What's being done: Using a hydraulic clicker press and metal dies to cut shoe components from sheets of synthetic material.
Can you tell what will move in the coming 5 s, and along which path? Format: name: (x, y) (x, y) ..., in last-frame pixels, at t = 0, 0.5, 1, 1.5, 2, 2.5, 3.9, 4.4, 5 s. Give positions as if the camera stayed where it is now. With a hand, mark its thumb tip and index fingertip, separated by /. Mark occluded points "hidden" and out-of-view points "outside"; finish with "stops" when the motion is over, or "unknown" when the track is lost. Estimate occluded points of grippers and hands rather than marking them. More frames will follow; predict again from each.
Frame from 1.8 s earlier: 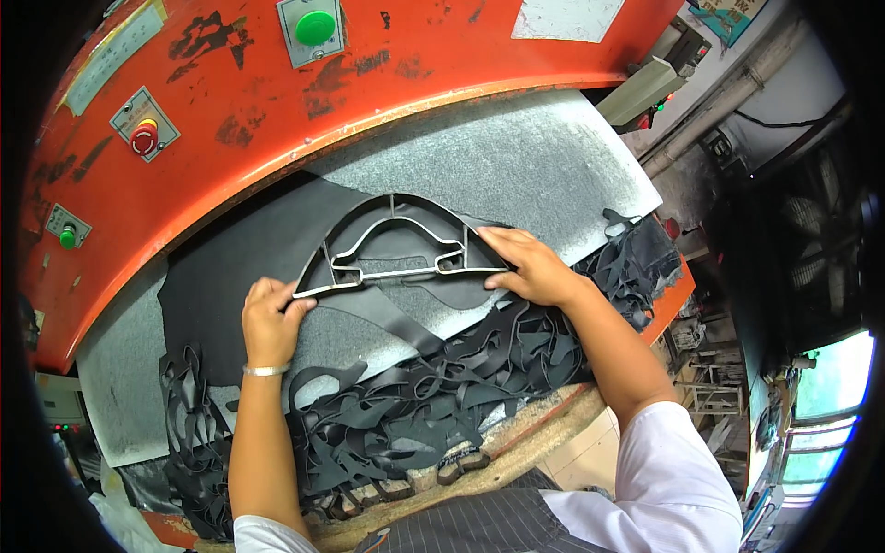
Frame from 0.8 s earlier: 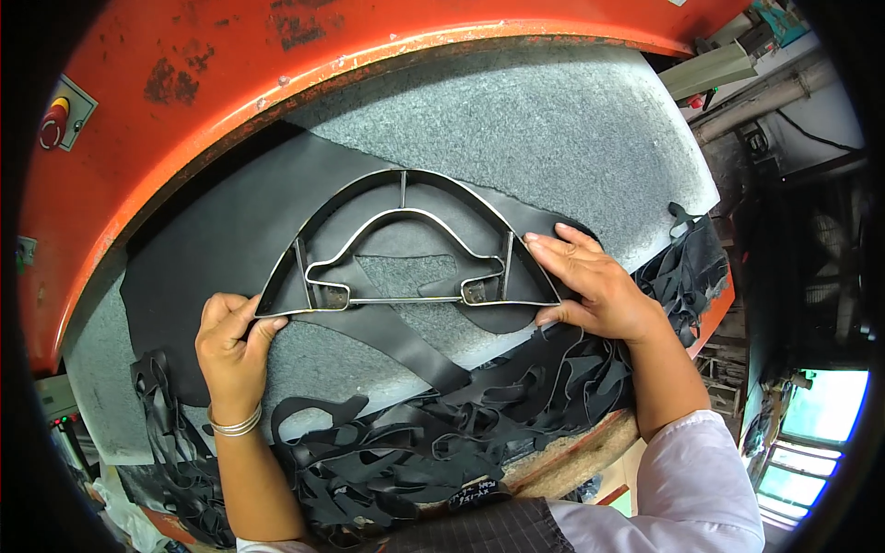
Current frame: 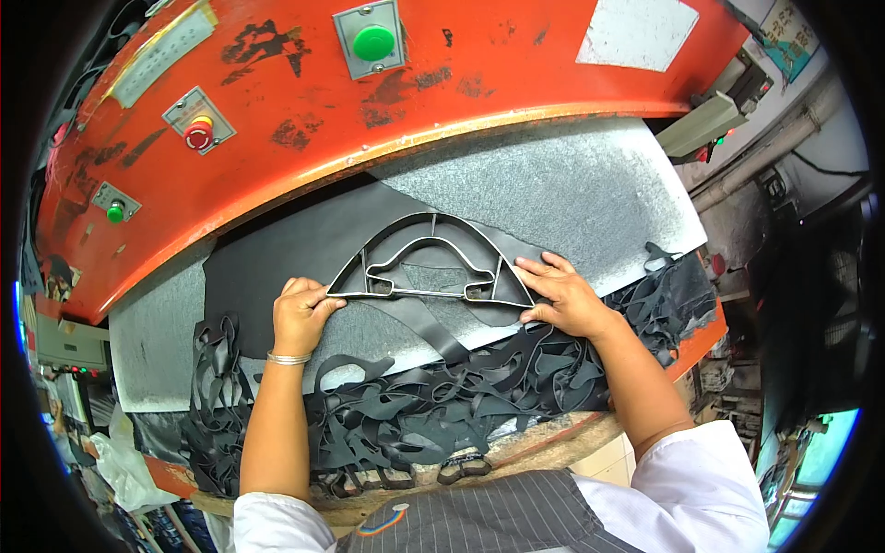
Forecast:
large arch-shaped metal cutting die: (431, 265) (441, 254) (497, 403) (497, 403) (497, 403) (435, 297) (508, 410) (539, 424) (230, 358)
black synthetic leather sheet: (297, 249) (297, 249) (297, 249) (297, 249) (297, 249) (297, 249) (338, 268) (324, 274) (304, 258)
sliding press table with grey cutting board: (422, 290) (422, 290) (422, 290) (392, 312) (375, 277) (361, 293) stops
left hand: (339, 302)/(331, 291) (357, 288)/(347, 278) (118, 372)/(99, 378) (345, 464)/(341, 461) (356, 445)/(351, 444) (296, 339)/(272, 315) (265, 317)/(249, 320) (270, 316)/(260, 293) (273, 330)/(241, 294)
right hand: (523, 323)/(515, 272) (534, 306)/(524, 254) (525, 217)/(557, 186) (508, 438)/(514, 401) (515, 416)/(513, 389) (424, 284)/(431, 272) (576, 398)/(566, 373) (564, 396)/(596, 361) (372, 334)/(334, 313)

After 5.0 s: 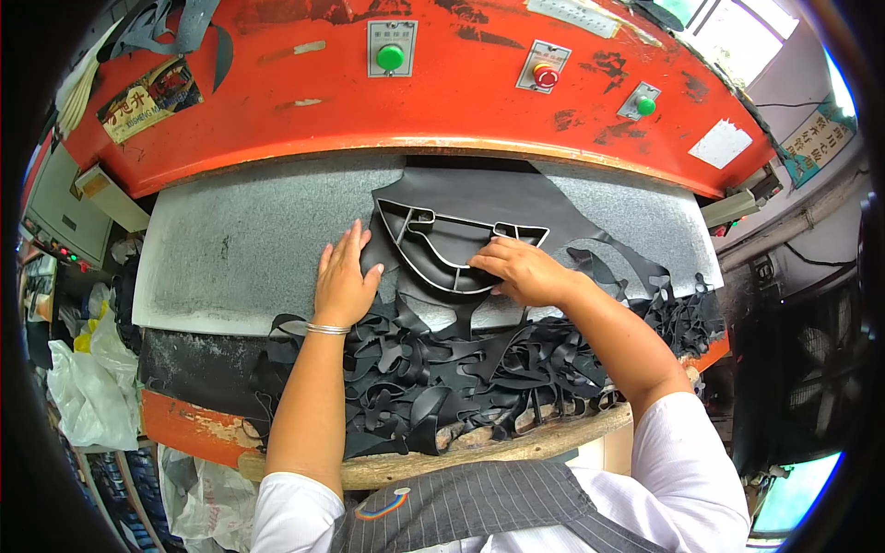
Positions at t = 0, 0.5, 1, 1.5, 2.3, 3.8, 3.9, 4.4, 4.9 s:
large arch-shaped metal cutting die: (456, 249) (452, 241) (454, 246) (464, 243) hidden (522, 179) (535, 176) (509, 215) (508, 206)
left hand: (376, 269)/(354, 220) (361, 226)/(366, 188) (367, 231)/(375, 195) (364, 235)/(369, 196) (407, 358)/(385, 367) (404, 321)/(398, 293) (405, 318)/(399, 292) (405, 283)/(391, 265) (372, 291)/(365, 277)
right hand: (499, 290)/(473, 262) (501, 284)/(520, 242) (515, 287)/(539, 254) (507, 285)/(529, 250) (631, 270)/(646, 248) (508, 139)/(502, 129) (551, 139)/(556, 134) (501, 198)/(502, 195) (536, 258)/(523, 204)

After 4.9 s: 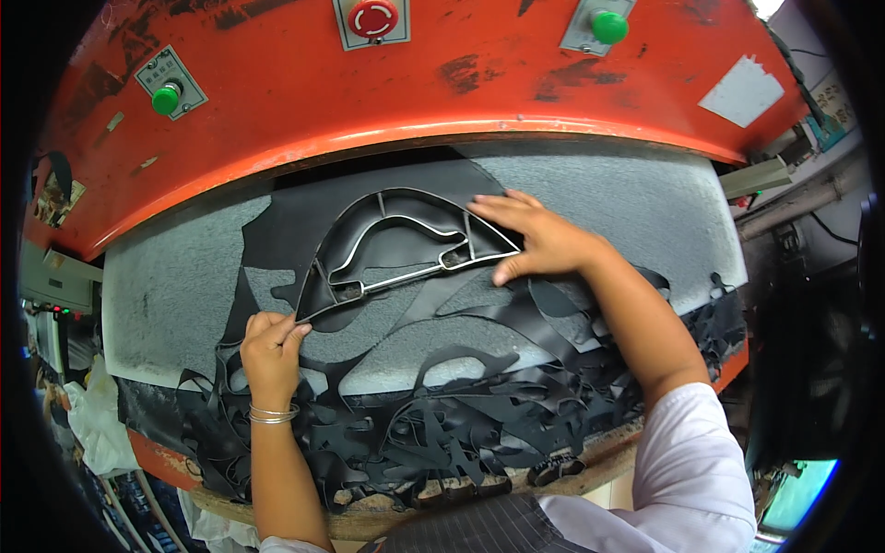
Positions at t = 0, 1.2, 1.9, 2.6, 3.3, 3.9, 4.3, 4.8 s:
large arch-shaped metal cutting die: (398, 249) (408, 256) (386, 339) (386, 339) (386, 339) (400, 266) (700, 236) (488, 499)
sliding press table with grey cutting board: (422, 297) (422, 297) (422, 297) (422, 297) (414, 267) (371, 305) stops
left hand: (304, 330)/(296, 317) (303, 361)/(291, 348) (294, 295)/(284, 279) (376, 451)/(371, 446) (369, 450)/(367, 446) (319, 276)/(329, 250) (323, 270)/(331, 244) (427, 393)/(498, 386)
right hand: (494, 279)/(477, 206) (522, 293)/(509, 224) (627, 201)/(655, 153) (473, 445)/(470, 423) (448, 463)/(428, 434) (450, 275)/(444, 205) (662, 262)/(686, 203) (544, 392)/(516, 372)

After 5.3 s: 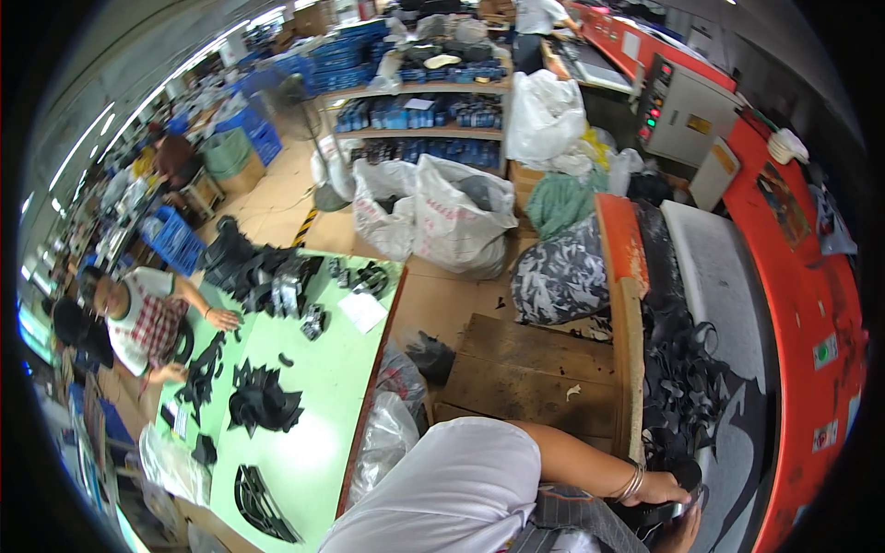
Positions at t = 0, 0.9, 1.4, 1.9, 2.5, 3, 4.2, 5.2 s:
large arch-shaped metal cutting die: (661, 506) (676, 478) (688, 502) (700, 529) outside outside outside outside
black synthetic leather sheet: (740, 408) (740, 408) (740, 408) (740, 408) (740, 408) (740, 408) (762, 416) (771, 372)
small oval metal cutting die: (741, 482) (741, 482) (741, 482) (741, 482) (741, 482) (741, 482) (737, 518) (715, 524)
black leather offcut piece: hidden hidden (477, 375) (678, 433) (678, 433) (678, 433) hidden hidden
left hand: (687, 499)/(675, 512) (679, 442)/(672, 450) (458, 341)/(475, 352) (340, 295)/(352, 298) (587, 393)/(616, 379) (650, 340)/(643, 346) (715, 393)/(716, 389) (714, 376)/(721, 376)
right hand: (679, 516)/(688, 502) (739, 482)/(735, 472) unknown

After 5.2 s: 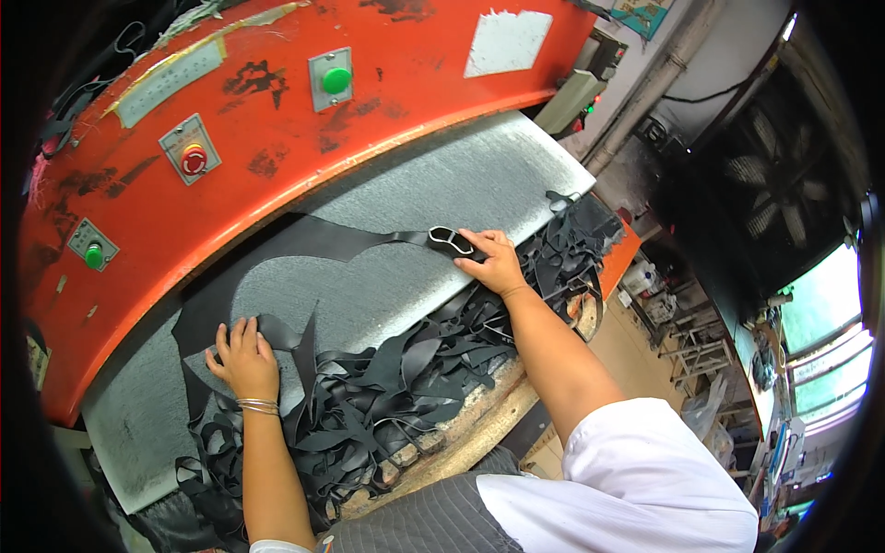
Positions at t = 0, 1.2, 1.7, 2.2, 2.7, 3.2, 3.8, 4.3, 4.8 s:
sliding press table with grey cutting board: (346, 290) (346, 290) (328, 349) (310, 355) (310, 355) (310, 355) (310, 355) (336, 368) (323, 363)
small oval metal cutting die: (451, 242) hidden hidden (472, 231) (324, 341) (328, 348) (325, 377) (334, 353) (340, 336)
left hand: (256, 338)/(249, 323) (289, 462)/(288, 478) (366, 491)/(362, 494) (350, 388)/(323, 357) (412, 402)/(375, 368) (362, 385)/(335, 366) (180, 369)/(181, 387) (393, 510)/(385, 506) (395, 521)/(391, 514)
right hand: (458, 266)/(460, 232) (468, 336)/(478, 315) (460, 424)/(477, 400) (468, 226)/(486, 214) (349, 337)/(338, 308) (352, 346)/(339, 317) (452, 112)/(498, 78) (381, 294)/(376, 258) (355, 344)/(346, 310)

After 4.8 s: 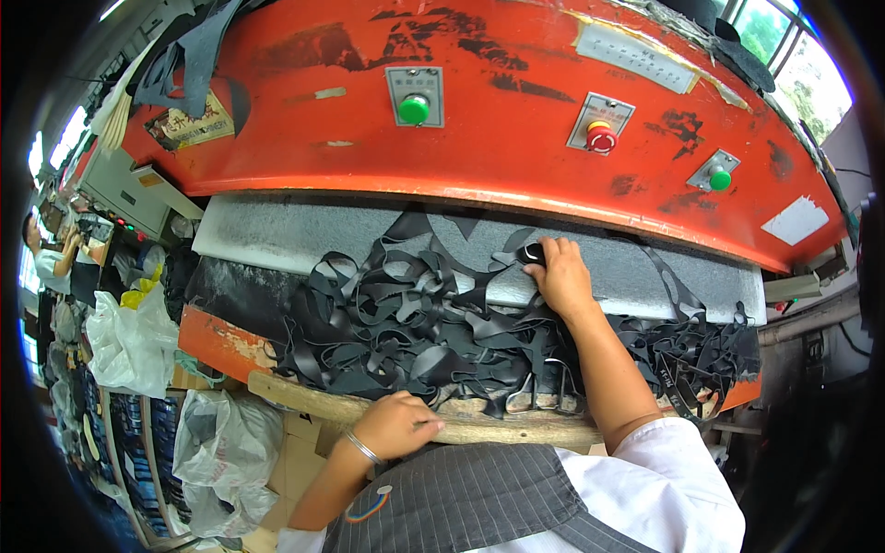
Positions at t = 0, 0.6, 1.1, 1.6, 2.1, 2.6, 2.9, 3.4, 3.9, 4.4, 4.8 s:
black synthetic leather sheet: (422, 224) (422, 224) (422, 224) (422, 224) (422, 224) (422, 224) (422, 224) (422, 224) (486, 166) (489, 176) (556, 198)
sliding press table with grey cutting board: (477, 270) (466, 252) (466, 252) (466, 252) (466, 252) (463, 260) (463, 245) (490, 239) stops
small oval metal cutting die: (532, 253) (467, 228) (424, 230) (416, 227) hidden hidden hidden hidden (434, 346) (446, 346) (446, 346)
left hand: (434, 421)/(433, 414) (419, 282)/(415, 266) (418, 261)/(412, 249) (408, 259)/(399, 246) (497, 166)/(488, 170) (397, 400)/(389, 399) (399, 394)/(390, 395) (405, 320)/(400, 297) (366, 338)/(352, 328) (323, 345)/(304, 344) (450, 295)/(436, 272)
right hand: (529, 270)/(543, 242) (470, 232)/(479, 217) (437, 263)/(451, 217) (427, 253)/(438, 205) (748, 181)/(760, 194) (710, 204)/(722, 193) (416, 232)/(429, 216) (391, 207)/(430, 200) (437, 375)/(424, 344) (624, 261)/(634, 249) (656, 329)/(665, 309)

